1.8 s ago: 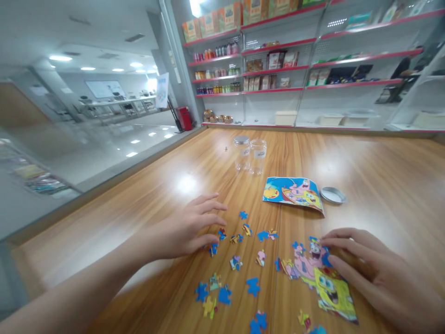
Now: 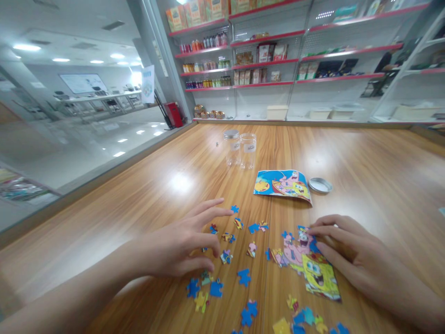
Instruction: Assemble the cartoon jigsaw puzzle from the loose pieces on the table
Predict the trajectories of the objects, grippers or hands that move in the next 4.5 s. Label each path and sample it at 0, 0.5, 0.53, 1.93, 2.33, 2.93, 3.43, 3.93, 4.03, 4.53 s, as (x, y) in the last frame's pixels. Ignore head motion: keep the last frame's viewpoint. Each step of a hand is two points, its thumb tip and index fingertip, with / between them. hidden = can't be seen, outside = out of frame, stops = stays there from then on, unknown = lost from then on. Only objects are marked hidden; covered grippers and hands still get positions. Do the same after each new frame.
left hand: (213, 266)/(218, 259) (225, 274)/(246, 250) (228, 280)/(249, 249) outside/(283, 323) outside outside outside outside outside outside

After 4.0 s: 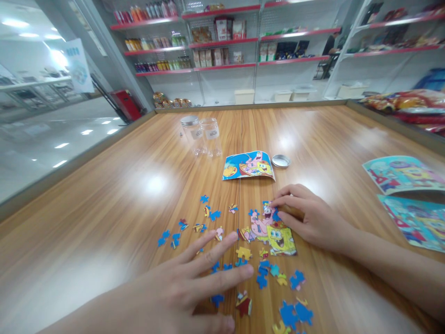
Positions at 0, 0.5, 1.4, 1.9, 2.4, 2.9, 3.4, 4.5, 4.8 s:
left hand: outside/(243, 323) (216, 329)/(256, 311) (195, 265)/(213, 235) (198, 233)/(202, 232) (188, 222)/(192, 226) (193, 230)/(195, 233) (172, 221)/(171, 224) (192, 235)/(198, 234) (191, 235)/(196, 236)

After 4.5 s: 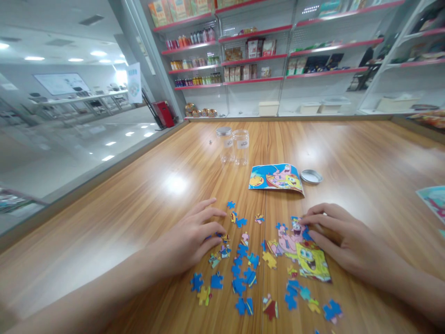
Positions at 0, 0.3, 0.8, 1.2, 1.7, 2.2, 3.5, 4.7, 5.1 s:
red and white puzzle piece: (270, 307) (270, 307) (270, 307) (270, 307) (270, 307) (270, 307) (270, 307) (270, 307) (269, 266)
blue and yellow striped puzzle piece: (222, 236) (222, 236) (222, 236) (230, 243) (263, 231) (262, 231) (242, 219) hidden (242, 221)
left hand: (219, 238)/(224, 238) (217, 238)/(221, 240) (216, 237)/(217, 240) (222, 240)/(225, 246) (263, 223)/(268, 232) (263, 224)/(267, 232) (248, 218)/(253, 216) (255, 265)/(253, 252) (271, 302)/(270, 313)

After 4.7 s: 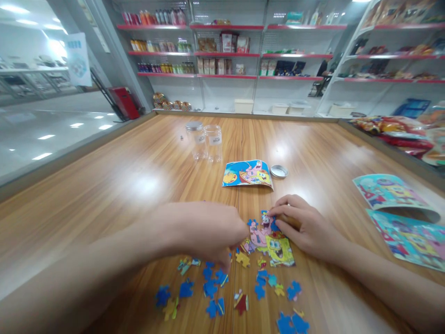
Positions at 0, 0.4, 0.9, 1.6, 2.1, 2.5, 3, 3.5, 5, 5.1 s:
partly assembled cartoon puzzle section: (270, 241) (270, 241) (270, 241) (264, 233) (270, 229) stops
red and white puzzle piece: (241, 302) (240, 263) (239, 227) (241, 224) (225, 237) (230, 239) stops
pink and yellow puzzle piece: (248, 246) (248, 246) (248, 246) (248, 246) (251, 230) (250, 230) hidden hidden (245, 231) (245, 231)
left hand: (227, 263)/(225, 250) (243, 296)/(241, 307) (239, 222)/(244, 230) (241, 220)/(246, 228) (227, 231)/(231, 243) (229, 234)/(230, 237) (253, 235)/(263, 227) (253, 235)/(263, 226) (250, 210)/(248, 212) (246, 215)/(245, 216)
right hand: (279, 221)/(269, 217) (280, 221)/(269, 216) (280, 221)/(268, 216) (273, 245)/(257, 230) (282, 214)/(271, 206) (281, 220)/(270, 213) (285, 210)/(273, 204) (287, 210)/(277, 209) (283, 226)/(275, 229) (283, 226)/(275, 229)

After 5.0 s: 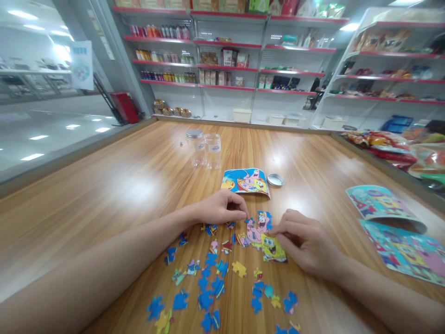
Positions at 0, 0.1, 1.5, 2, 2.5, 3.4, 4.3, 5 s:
partly assembled cartoon puzzle section: (264, 238) (264, 239) (264, 239) (266, 238) (271, 243) stops
pink and yellow puzzle piece: (242, 239) (243, 239) (243, 239) hidden hidden (249, 245) stops
left hand: (247, 218)/(245, 220) (243, 223)/(242, 224) (261, 229)/(257, 224) (256, 248)/(262, 221) (259, 255)/(265, 225) (270, 231)/(265, 233) (252, 226)/(252, 223) (252, 224)/(250, 227)
right hand: (280, 235)/(271, 237) (280, 235)/(272, 237) (273, 232)/(268, 227) (272, 223)/(268, 218) (272, 219)/(271, 221) (271, 229)/(269, 230) (275, 227)/(268, 223) (275, 226)/(268, 223)

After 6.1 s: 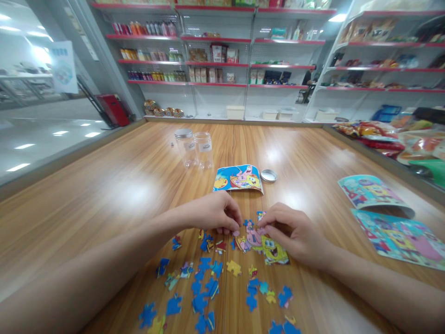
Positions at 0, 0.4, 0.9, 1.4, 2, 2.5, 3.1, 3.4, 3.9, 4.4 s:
pink and yellow puzzle piece: (243, 243) (246, 247) (246, 247) (249, 248) (248, 250) (248, 249) (251, 252) (252, 251) (249, 244) (246, 239)
left hand: (240, 233)/(241, 232) (247, 229)/(242, 228) (262, 230)/(257, 227) (247, 251)/(256, 251) (241, 248)/(250, 258) (241, 244)/(247, 258) (244, 266)/(249, 263) (242, 258)/(247, 264) (259, 238)/(257, 236) (254, 212)/(256, 213)
right hand: (267, 227)/(260, 229) (265, 233)/(259, 233) (259, 243)/(265, 242) (265, 233)/(267, 238) (264, 235)/(266, 241) (265, 235)/(267, 241) (265, 235)/(265, 240) (264, 234)/(265, 239) (262, 233)/(266, 238) (262, 237)/(254, 227)

